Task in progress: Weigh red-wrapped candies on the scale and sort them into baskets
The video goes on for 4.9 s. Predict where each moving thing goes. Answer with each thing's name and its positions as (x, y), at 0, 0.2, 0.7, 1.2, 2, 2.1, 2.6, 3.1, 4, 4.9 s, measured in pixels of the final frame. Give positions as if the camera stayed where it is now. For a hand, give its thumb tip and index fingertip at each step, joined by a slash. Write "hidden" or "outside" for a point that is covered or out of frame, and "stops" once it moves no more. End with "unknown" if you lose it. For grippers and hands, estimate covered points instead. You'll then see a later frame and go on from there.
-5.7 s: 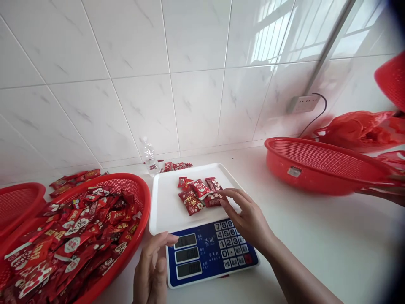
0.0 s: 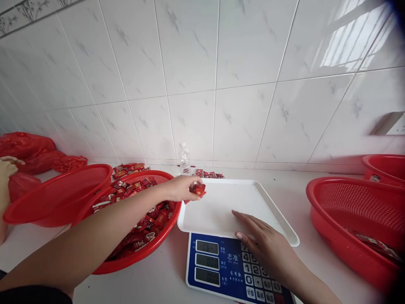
few red-wrapped candies: (197, 189) (221, 202) (221, 202) (221, 202) (221, 202) (221, 202) (230, 200) (222, 200) stops
handful of red-wrapped candies: hidden hidden (161, 202) (160, 191) (209, 210) (210, 211) (219, 216) stops
red candy packet: hidden hidden hidden hidden hidden hidden hidden hidden (162, 202) (215, 211)
left hand: (200, 200)/(203, 190) (208, 205)/(213, 188) (162, 218)/(165, 200) (165, 191)/(162, 194) (214, 194)/(209, 187) (220, 210)/(214, 189) (237, 212)/(228, 188) (223, 196)/(221, 185) (166, 209)/(164, 207) (259, 237)/(255, 237)
right hand: (239, 230)/(231, 212) (240, 228)/(234, 206) (241, 228)/(234, 213) (240, 227)/(233, 216) (242, 227)/(233, 216) (244, 226)/(236, 215) (246, 227)/(234, 213) (250, 219)/(241, 211) (244, 223)/(239, 215) (249, 236)/(247, 207)

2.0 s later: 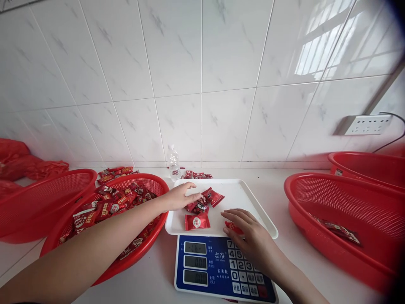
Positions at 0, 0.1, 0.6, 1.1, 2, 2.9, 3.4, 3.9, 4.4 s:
few red-wrapped candies: (209, 200) (209, 200) (214, 200) (208, 201) (208, 201) (208, 201) (216, 202) (211, 210) (211, 210)
handful of red-wrapped candies: (197, 211) (198, 212) (207, 217) (205, 216) (205, 216) (205, 216) (213, 210) (210, 188) (93, 163)
red candy packet: hidden hidden hidden hidden (150, 207) (202, 211) (246, 215) stops
left hand: (201, 194)/(197, 188) (207, 210)/(201, 190) (222, 211)/(215, 188) (209, 196)/(208, 185) (154, 214)/(153, 211) (241, 234)/(238, 234) (223, 228)/(223, 197) (215, 188)/(217, 188) (99, 162)/(94, 166)
right hand: (227, 225)/(219, 215) (229, 225)/(222, 214) (230, 225)/(219, 212) (234, 217)/(226, 210) (229, 221)/(224, 214) (233, 234)/(231, 206) (241, 213)/(237, 198) stops

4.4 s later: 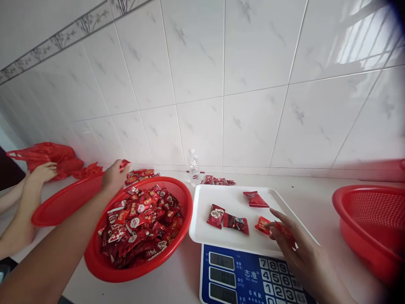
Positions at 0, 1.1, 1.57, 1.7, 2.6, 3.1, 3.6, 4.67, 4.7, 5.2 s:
few red-wrapped candies: (235, 220) (266, 220) (269, 212) (272, 204) (199, 185) (106, 198) stops
red candy packet: (283, 232) (303, 224) (319, 222) (343, 224) (321, 226) (311, 228) (269, 231) (269, 229) stops
cluster of red-wrapped candies: hidden hidden hidden hidden hidden hidden (175, 214) (202, 195) (206, 196) (234, 216)
left hand: (129, 164)/(125, 168) (276, 246)/(279, 209) (278, 221)/(266, 212) (281, 213)/(267, 208) (200, 186)/(202, 186) (117, 183)/(113, 176) (175, 226)/(178, 205) (210, 198)/(207, 191) (215, 200)/(211, 193) (240, 243)/(235, 203)
right hand: (274, 229)/(269, 212) (296, 220)/(295, 201) (311, 216)/(310, 202) (331, 215)/(329, 202) (304, 219)/(302, 208) (289, 221)/(291, 211) (267, 232)/(264, 212) (268, 231)/(262, 215) stops

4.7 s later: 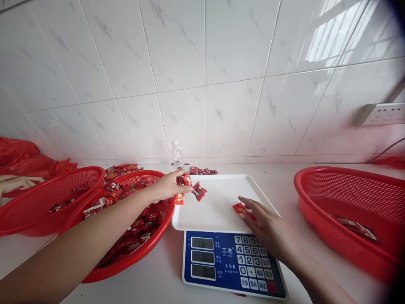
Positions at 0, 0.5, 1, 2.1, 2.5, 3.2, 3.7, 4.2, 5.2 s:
red candy packet: (242, 210) (242, 209) (246, 214) (232, 218) (232, 218) (232, 218) hidden hidden hidden
cluster of red-wrapped candies: (187, 187) (213, 203) (223, 208) (213, 205) (213, 205) (224, 209) (227, 210) (227, 210) (223, 206)
small red-wrapped candy: hidden hidden hidden (159, 196) (160, 187) (218, 203) hidden hidden hidden
left hand: (195, 190)/(192, 183) (218, 226)/(215, 191) (229, 224)/(223, 193) (156, 212)/(159, 207) (167, 190)/(166, 190) (232, 209)/(225, 191) (219, 222)/(211, 188) (218, 203)/(221, 189) (223, 222)/(226, 211)
right hand: (242, 212)/(237, 199) (242, 212)/(235, 198) (244, 214)/(236, 203) (241, 214)/(235, 204) (241, 215)/(235, 204) (242, 215)/(234, 202) (243, 215)/(233, 206) (246, 209)/(238, 206) (230, 222)/(226, 214)

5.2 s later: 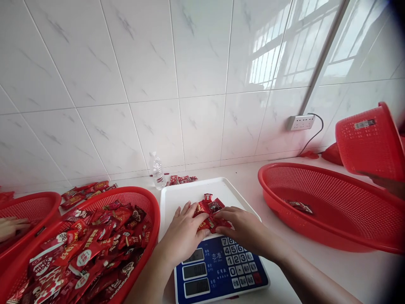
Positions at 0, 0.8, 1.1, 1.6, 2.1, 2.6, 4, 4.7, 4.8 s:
cluster of red-wrapped candies: (209, 213) (209, 214) (206, 216) (206, 216) (206, 216) (208, 214) (206, 204) (204, 212) (204, 212)
left hand: (210, 229)/(211, 217) (211, 220)/(202, 194) (192, 196)/(188, 185) (176, 191)/(179, 181) (191, 195)/(192, 185) (205, 204)/(207, 198) (222, 218)/(222, 228) (200, 225)/(208, 220) (199, 226)/(209, 221)
right hand: (216, 227)/(212, 220) (216, 208)/(210, 206) (209, 198)/(203, 191) (220, 228)/(217, 221) (222, 221)/(218, 221) (223, 221)/(219, 216) (220, 224)/(228, 241) (207, 224)/(209, 233) (207, 226)/(208, 232)

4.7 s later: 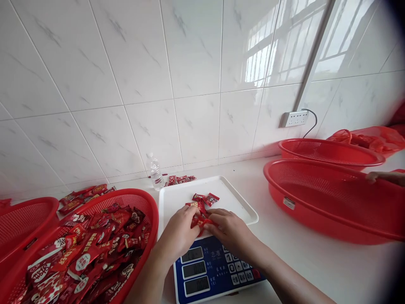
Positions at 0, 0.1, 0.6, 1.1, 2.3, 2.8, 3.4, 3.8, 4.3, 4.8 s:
cluster of red-wrapped candies: (201, 210) (202, 211) (201, 210) (200, 209) (194, 210) (187, 213) (213, 185) hidden hidden hidden
left hand: (198, 223)/(206, 218) (197, 224)/(207, 219) (203, 227)/(207, 218) (185, 206)/(191, 192) (170, 201)/(169, 190) (172, 205)/(170, 191) (181, 212)/(180, 196) (208, 223)/(213, 210) (204, 259)/(211, 260) (142, 228)/(136, 212)
right hand: (205, 222)/(207, 231) (205, 224)/(206, 230) (211, 223)/(208, 225) (198, 228)/(189, 211) (273, 174)/(279, 181) (190, 226)/(181, 202) (214, 185)/(215, 185) (271, 174)/(275, 174) (213, 228)/(208, 214) (222, 227)/(215, 219)

